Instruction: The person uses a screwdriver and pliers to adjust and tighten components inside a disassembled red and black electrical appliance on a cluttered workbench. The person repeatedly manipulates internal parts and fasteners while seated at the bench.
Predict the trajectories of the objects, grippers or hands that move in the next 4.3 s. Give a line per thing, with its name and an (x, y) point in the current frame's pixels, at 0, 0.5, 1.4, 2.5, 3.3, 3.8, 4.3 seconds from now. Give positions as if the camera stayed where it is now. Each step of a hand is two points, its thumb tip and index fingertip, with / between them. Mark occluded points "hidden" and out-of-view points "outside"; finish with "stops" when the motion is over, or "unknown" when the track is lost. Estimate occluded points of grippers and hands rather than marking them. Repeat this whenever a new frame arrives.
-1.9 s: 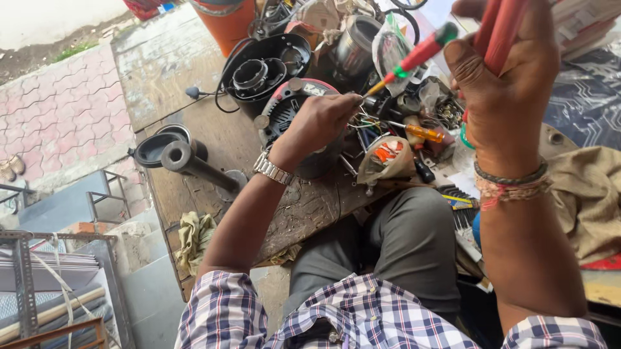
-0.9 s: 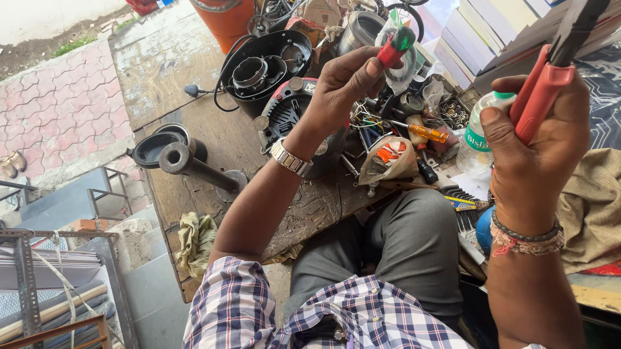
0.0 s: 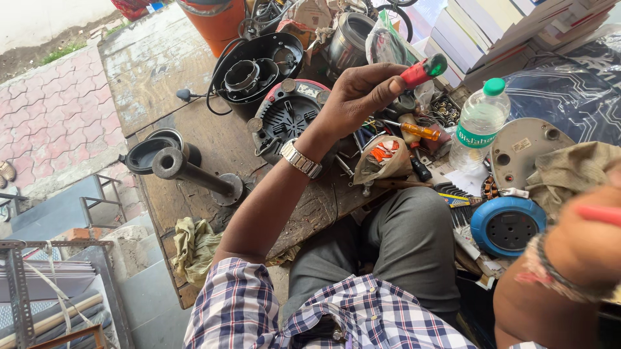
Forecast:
red and green handled screwdriver: (409, 78) (402, 65) (399, 77) (363, 88) (296, 169) (301, 225) (262, 187)
red-handled pliers: (600, 213) (592, 137) (566, 125) (492, 155) (410, 188) (321, 218) (296, 191)
red and black appliance base: (294, 123) (294, 123) (294, 123) (294, 123) (297, 121) (305, 130) (305, 130)
left hand: (396, 88)/(412, 75) (391, 76)/(407, 66) (386, 89)/(401, 79) (373, 105)/(373, 86) (305, 170)/(305, 143) (316, 230)/(314, 211) (268, 197)/(279, 189)
right hand: (490, 134)/(532, 103) (517, 157)/(569, 120) (504, 162)/(553, 121) (463, 190)/(485, 160) (408, 214)/(424, 183) (329, 237)/(331, 202) (315, 212)/(303, 196)

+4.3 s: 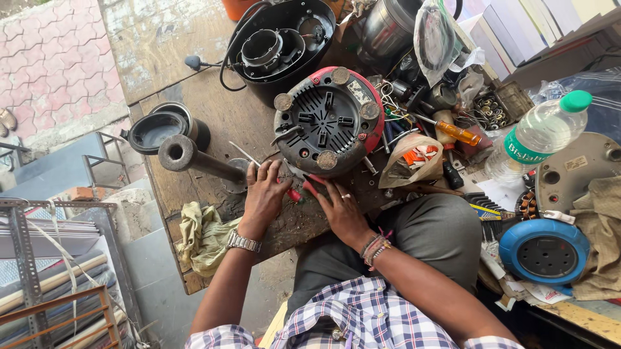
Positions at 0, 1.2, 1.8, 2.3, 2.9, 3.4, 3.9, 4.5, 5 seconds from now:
red-handled pliers: (308, 179) (316, 194) stops
orange-handled screwdriver: (442, 126) (466, 92) (343, 103) (335, 101) (339, 101) (374, 109) (317, 202) (286, 184) (286, 184)
large black-handled screwdriver: (448, 165) (448, 165) (448, 165) (448, 165) (448, 165) (448, 165) (448, 165) (456, 152) (462, 142)
left hand: (278, 188)/(291, 179) (344, 170)/(343, 151) (349, 148)/(351, 131) (348, 143)/(350, 126) (350, 146)/(349, 136) (347, 143)/(346, 130) (334, 126)/(343, 120) (334, 128)/(339, 119) (329, 125)/(334, 114)
right hand: (329, 207)/(317, 191) (462, 91)/(490, 80) (321, 111)/(342, 54) (326, 101)/(307, 56) (319, 97)/(319, 63) (361, 118)/(375, 75) (330, 222)/(324, 213) (444, 162)/(450, 156) (460, 151)/(476, 136)

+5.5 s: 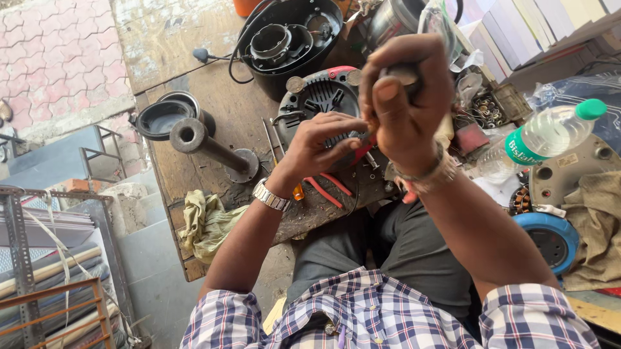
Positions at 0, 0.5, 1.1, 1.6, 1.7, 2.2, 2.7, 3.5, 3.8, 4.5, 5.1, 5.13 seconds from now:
large black-handled screwdriver: (390, 89) (347, 96) (363, 91) (357, 89) (354, 85) (343, 63) (323, 23) (343, 60) (347, 55) (352, 74) (357, 75) (357, 76)
left hand: (359, 144)/(365, 122) (358, 132)/(358, 119) (361, 134)/(359, 119) (366, 151)/(357, 122) (366, 155)/(352, 126) (361, 156)/(356, 127) (369, 145)/(358, 121) (367, 147)/(365, 115) (365, 151)/(363, 117) (365, 151)/(362, 120) (365, 151)/(358, 124) (365, 151)/(359, 124)
right hand: (395, 86)/(388, 59) (354, 70)/(342, 69) (357, 43)/(346, 58) (351, 40)/(338, 58) (345, 43)/(337, 51) (332, 68)/(333, 75) (451, 70)/(430, 82) (427, 42)/(404, 58) (432, 44)/(412, 57) (404, 34)/(395, 44) (421, 23)/(403, 43) (419, 21)/(400, 43)

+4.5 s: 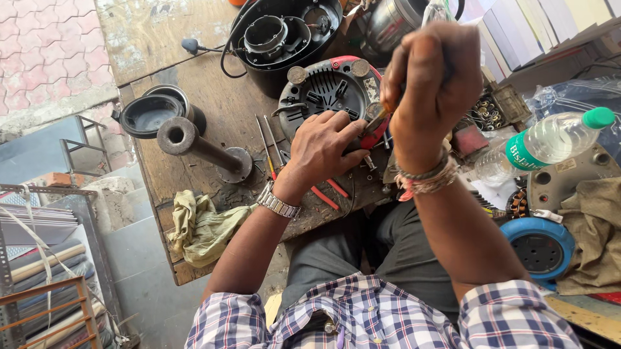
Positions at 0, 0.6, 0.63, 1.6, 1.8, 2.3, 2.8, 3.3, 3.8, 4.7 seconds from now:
large black-handled screwdriver: (393, 102) (393, 100) (392, 100) (368, 109) (380, 102) (381, 97) (393, 94) (391, 65) (410, 92) (491, 86)
red and black appliance base: (332, 106) (332, 107) (331, 106) (330, 107) (330, 100) (331, 108) (332, 106) (330, 94) (328, 107) (337, 118)
left hand: (366, 154)/(364, 123) (366, 155)/(360, 127) (366, 155)/(360, 127) (374, 150)/(344, 142) (374, 150)/(347, 139) (373, 146)/(346, 135) (375, 153)/(363, 123) (371, 150)/(362, 120) (369, 150)/(348, 125) (352, 148)/(327, 151)
right hand: (422, 42)/(409, 51) (440, 32)/(416, 50) (438, 29)/(414, 49) (396, 51)/(383, 70) (408, 29)/(389, 58) (419, 17)/(398, 45) (436, 17)/(405, 50) (430, 2)/(395, 44) (425, 53)/(451, 28) (509, 89)/(585, 58)

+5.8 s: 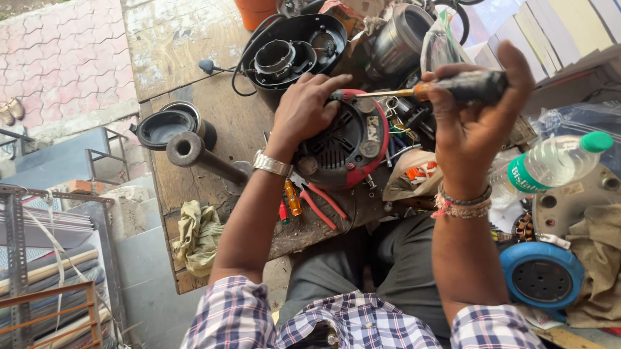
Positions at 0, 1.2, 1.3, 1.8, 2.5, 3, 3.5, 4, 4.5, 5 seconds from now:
large black-handled screwdriver: (427, 91) (335, 28) (334, 28) (340, 29) (333, 35) (354, 35) (353, 65) (365, 66) (367, 59) (365, 56)
red and black appliance base: (336, 137) (329, 131) (331, 132) (328, 132) (331, 139) (331, 136) (333, 146) (332, 147) (335, 150) (327, 148)
left hand: (337, 103)/(347, 77) (355, 67)/(343, 74) (355, 63)/(349, 67) (354, 65)/(346, 70) (351, 66)/(349, 58) (357, 71)/(348, 85) (367, 103)/(354, 110) (363, 113)/(353, 107) (361, 108)/(350, 103) (357, 109)/(353, 95)
right hand: (429, 90)/(500, 52) outside outside outside outside outside/(350, 12) (354, 2)/(345, 14) outside/(372, 13) outside/(370, 6) outside/(363, 14)

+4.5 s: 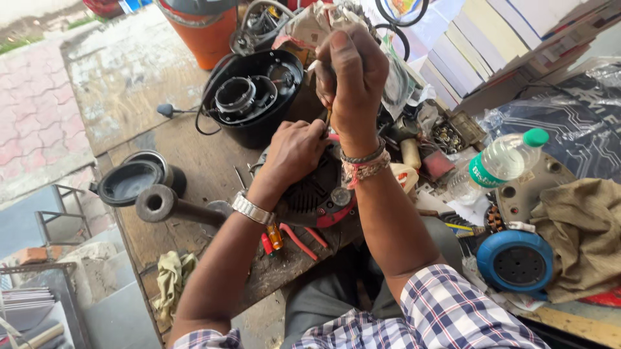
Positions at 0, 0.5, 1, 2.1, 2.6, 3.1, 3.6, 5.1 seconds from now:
large black-handled screwdriver: (331, 105) (328, 102) (322, 77) (320, 117) (347, 143) (363, 169) (362, 190) (355, 176)
red and black appliance base: (312, 182) (305, 181) (305, 175) (305, 197) (306, 206) stops
left hand: (330, 140)/(320, 137) (326, 141)/(322, 129) (325, 139)/(325, 131) (330, 169)/(338, 151) (347, 204)/(355, 191) (355, 204)/(351, 188) (338, 209)/(343, 186) (353, 196)/(359, 182)
right hand: (340, 39)/(325, 61) (334, 47)/(320, 67) (331, 47)/(319, 76) (298, 114)/(299, 100) (334, 116)/(336, 128) (390, 146)/(374, 144) (367, 170)/(354, 169) (372, 144)/(349, 153)

